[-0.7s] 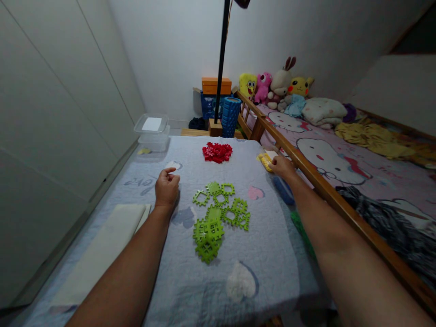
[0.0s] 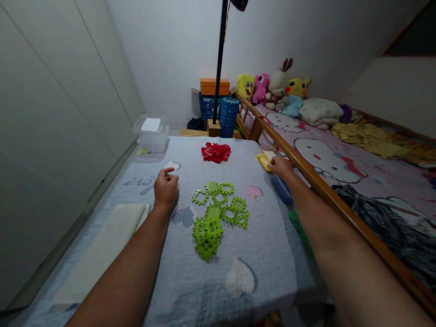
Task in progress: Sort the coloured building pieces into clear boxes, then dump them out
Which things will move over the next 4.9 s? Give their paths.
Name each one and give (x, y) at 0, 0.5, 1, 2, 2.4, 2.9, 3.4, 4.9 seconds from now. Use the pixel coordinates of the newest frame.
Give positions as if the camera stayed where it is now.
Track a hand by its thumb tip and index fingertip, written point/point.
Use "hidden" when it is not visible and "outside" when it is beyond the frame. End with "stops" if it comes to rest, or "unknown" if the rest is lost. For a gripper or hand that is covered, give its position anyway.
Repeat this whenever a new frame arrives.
clear plastic box: (151, 133) (151, 133) (151, 133) (151, 133) (151, 130) (153, 134) (172, 174) (183, 185)
clear lid with white label: (151, 124) (151, 124) (151, 124) (151, 124) (150, 123) (153, 125) (172, 168) (182, 179)
left hand: (178, 177)/(174, 171) (177, 177)/(174, 171) (180, 178)/(179, 172) (167, 156)/(166, 145) (161, 150)/(162, 141) (161, 158)/(163, 145) (180, 204)/(185, 187) (193, 201)/(183, 191)
right hand: (269, 165)/(271, 166) (246, 164)/(247, 164) (238, 178)/(236, 179) (229, 182)/(228, 180) (229, 183)/(228, 181) (230, 182)/(228, 181) (230, 182)/(228, 181) (199, 169)/(199, 168)

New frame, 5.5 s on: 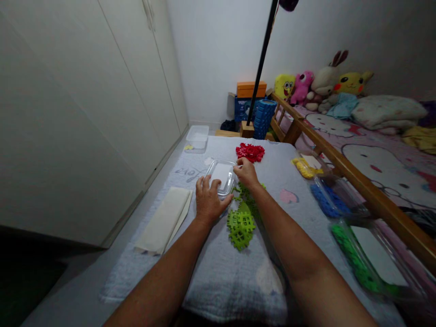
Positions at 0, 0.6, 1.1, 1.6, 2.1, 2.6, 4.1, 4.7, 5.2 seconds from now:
left hand: (230, 194)/(220, 184) (231, 193)/(221, 182) (231, 192)/(222, 182) (231, 192)/(221, 181) (231, 191)/(221, 181) (223, 186)/(217, 179) (220, 185)/(207, 170) (228, 191)/(223, 179) (226, 189)/(223, 183)

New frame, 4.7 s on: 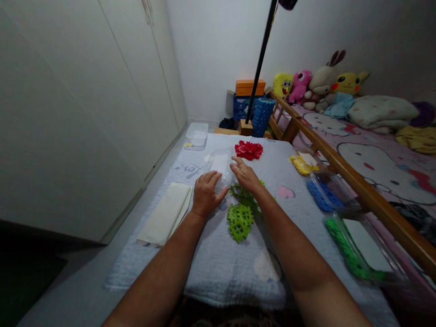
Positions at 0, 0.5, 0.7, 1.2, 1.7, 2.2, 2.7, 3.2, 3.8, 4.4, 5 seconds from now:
clear plastic box: (221, 174) (220, 173) (221, 173) (221, 173) (221, 175) (223, 176) (224, 178) stops
clear lid with white label: (219, 165) (220, 167) (220, 167) (221, 168) (220, 169) (222, 171) (223, 170) (204, 161) (201, 170) stops
pile of lime green building pieces: (243, 211) (243, 211) (243, 211) (254, 204) (261, 194) (266, 194) stops
left hand: (228, 187)/(222, 175) (226, 185)/(223, 179) (226, 185)/(223, 179) (225, 186)/(225, 182) (227, 189)/(226, 187) (230, 191)/(228, 190) (229, 189)/(228, 189) (197, 170)/(195, 174) (191, 176)/(183, 169) (201, 180)/(191, 170) (216, 184)/(215, 176)
right hand: (230, 165)/(228, 160) (233, 174)/(229, 168) (233, 188)/(231, 177) (227, 233)/(225, 206) (240, 210)/(239, 193) (235, 185)/(233, 180) (233, 185)/(238, 178) (234, 185)/(239, 179) (241, 185)/(241, 184) (257, 179)/(257, 171) (255, 179)/(252, 177)

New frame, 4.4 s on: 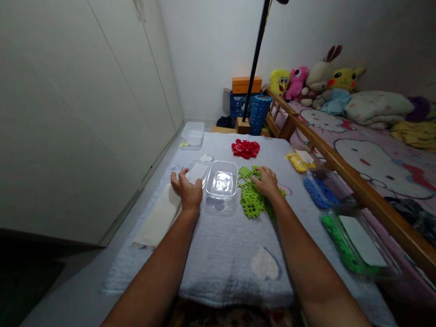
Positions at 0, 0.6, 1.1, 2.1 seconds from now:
lime green square frame piece: hidden (254, 177) (254, 177) (223, 192)
left hand: (197, 180)/(187, 170) (212, 184)/(211, 176) (207, 187)/(211, 178) (207, 187)/(212, 180)
right hand: (254, 177)/(254, 170) (252, 177)/(249, 176) (259, 176)/(255, 174) (225, 187)/(221, 189)

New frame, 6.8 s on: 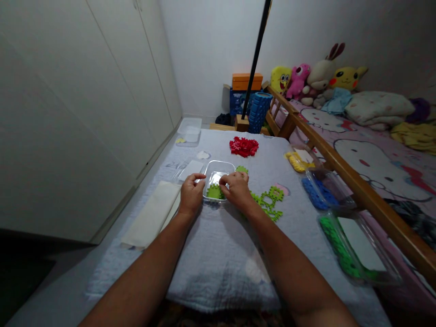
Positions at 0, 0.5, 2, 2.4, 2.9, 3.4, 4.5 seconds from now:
pile of lime green building pieces: (262, 200) (262, 200) (262, 200) (262, 200) (262, 200) (253, 201) (252, 193)
lime green open frame piece: (240, 183) (240, 183) (243, 171) (221, 190) stops
right hand: (220, 185)/(218, 186) (247, 176)/(244, 175) (250, 171)/(247, 171) (226, 187)/(224, 184) (250, 176)/(247, 176) (240, 218)/(238, 187) (275, 193)/(273, 185)

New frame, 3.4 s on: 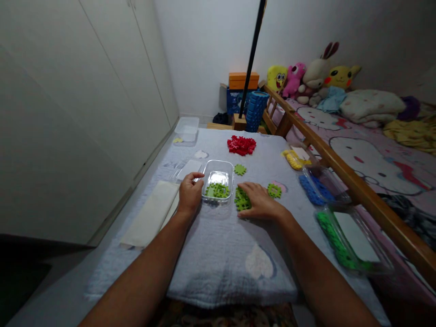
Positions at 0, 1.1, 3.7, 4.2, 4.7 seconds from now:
lime green lattice piece: hidden (246, 188) (246, 186) (245, 178) (225, 184)
right hand: (239, 215)/(236, 185) (273, 190)/(271, 183) (255, 187)/(252, 182) (252, 177)/(255, 177) (234, 184)/(232, 184)

